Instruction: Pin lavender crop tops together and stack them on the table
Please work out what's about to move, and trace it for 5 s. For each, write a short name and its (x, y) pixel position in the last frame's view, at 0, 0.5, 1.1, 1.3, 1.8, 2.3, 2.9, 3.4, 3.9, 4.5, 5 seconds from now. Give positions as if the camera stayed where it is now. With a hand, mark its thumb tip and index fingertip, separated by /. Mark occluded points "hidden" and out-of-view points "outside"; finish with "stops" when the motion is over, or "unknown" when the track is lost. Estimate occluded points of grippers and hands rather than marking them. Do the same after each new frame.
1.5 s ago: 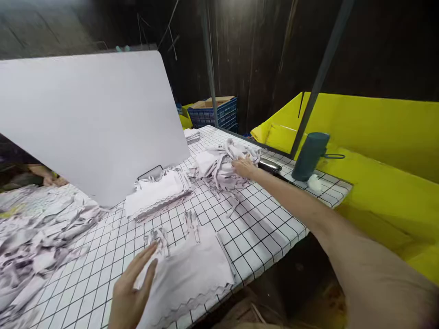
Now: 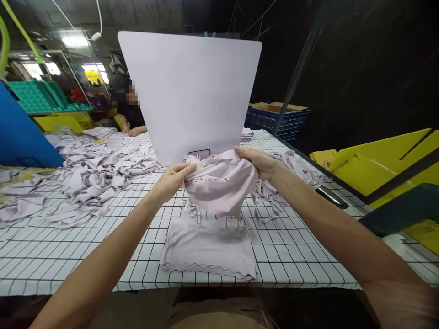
lavender crop top with scalloped hem: (219, 181) (219, 171) (195, 164) (199, 166) (224, 183) (213, 163) (206, 174) (208, 168) (198, 170) (205, 145) (207, 153)
left hand: (199, 165)/(198, 174) (191, 172)/(191, 169) (200, 139)/(210, 144) (195, 145)/(199, 145) (213, 143)/(219, 151) (176, 146)/(170, 159) (195, 131)/(190, 142) (187, 155)/(184, 162) (179, 156)/(171, 160) (144, 112)/(138, 122) (159, 143)/(153, 136)
right hand: (230, 150)/(228, 156) (248, 154)/(242, 152) (212, 149)/(211, 152) (203, 153)/(203, 153) (215, 135)/(218, 138) (243, 127)/(248, 133) (220, 147)/(217, 146) (220, 142)/(226, 145) (216, 139)/(224, 143) (261, 125)/(264, 125) (249, 132)/(252, 131)

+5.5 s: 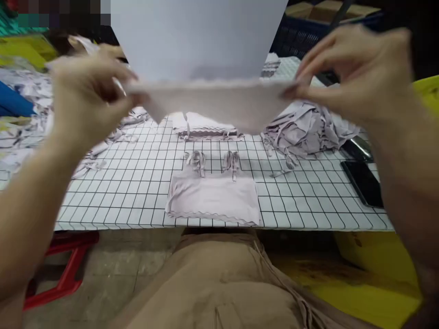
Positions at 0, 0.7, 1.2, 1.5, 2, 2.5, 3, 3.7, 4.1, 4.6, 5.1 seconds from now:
lavender crop top with scalloped hem: (214, 102) (215, 194) (214, 195) (217, 198) (211, 190) (208, 190) (215, 195) stops
right hand: (285, 90)/(288, 93) (241, 225)/(237, 195) (209, 145)/(205, 145) (191, 141)/(189, 142) (184, 139)/(181, 140) (177, 144)/(177, 142) (209, 185)/(192, 186) (200, 207)/(204, 211) (197, 160)/(198, 164) (196, 162)/(196, 156) (198, 168)/(197, 170)

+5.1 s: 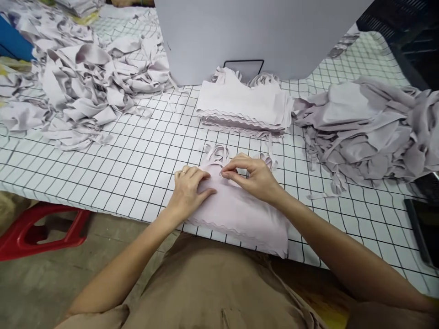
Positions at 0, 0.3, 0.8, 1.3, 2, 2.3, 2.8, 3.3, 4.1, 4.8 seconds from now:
left hand: (215, 188)/(211, 180) (213, 188)/(209, 184) (212, 184)/(210, 186) stops
right hand: (223, 173)/(221, 175) (218, 176)/(218, 180) (211, 180)/(211, 184) stops

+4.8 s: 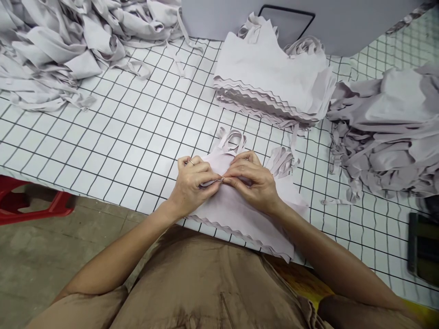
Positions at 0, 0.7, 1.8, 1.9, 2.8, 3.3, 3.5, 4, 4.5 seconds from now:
left hand: (221, 178)/(220, 184) (220, 178)/(220, 183) (220, 178)/(220, 184) (220, 178)/(220, 185) (221, 182)/(220, 187) (222, 177)/(221, 180) (220, 177)/(218, 176) (222, 208)/(230, 176) (294, 142)/(290, 132)
right hand: (224, 177)/(222, 181) (223, 178)/(221, 181) (224, 177)/(219, 182) (224, 177)/(220, 182) (224, 177)/(232, 190) (232, 126)/(251, 140) (230, 121)/(243, 134) (235, 233)/(253, 195) (296, 127)/(300, 133)

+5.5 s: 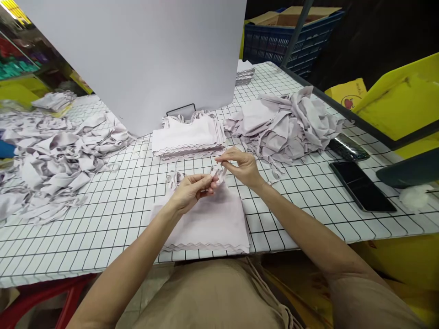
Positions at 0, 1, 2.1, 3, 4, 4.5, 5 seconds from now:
lavender crop top with scalloped hem: (204, 220) (199, 220) stops
left hand: (214, 176)/(216, 181) (208, 210)/(203, 206) (206, 205)/(206, 209) stops
right hand: (222, 160)/(216, 161) (209, 198)/(211, 201) (206, 201)/(206, 206) (207, 204)/(206, 208) (210, 207)/(207, 211) stops

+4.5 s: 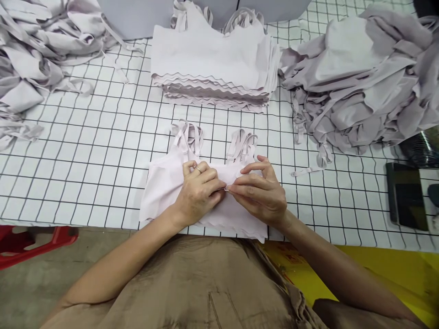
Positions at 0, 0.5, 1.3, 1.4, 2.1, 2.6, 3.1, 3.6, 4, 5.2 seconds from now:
left hand: (221, 182)/(223, 189) (222, 182)/(223, 189) (223, 183)/(222, 192) (226, 183)/(223, 188) (226, 186)/(222, 188) (204, 201)/(213, 179) (206, 189)/(229, 164) (225, 177)/(228, 146) unknown
right hand: (232, 189)/(227, 193) (232, 188)/(228, 193) (238, 183)/(233, 192) (235, 179)/(233, 189) (231, 168)/(243, 172) (244, 167)/(235, 143) (381, 120)/(396, 100) outside unknown

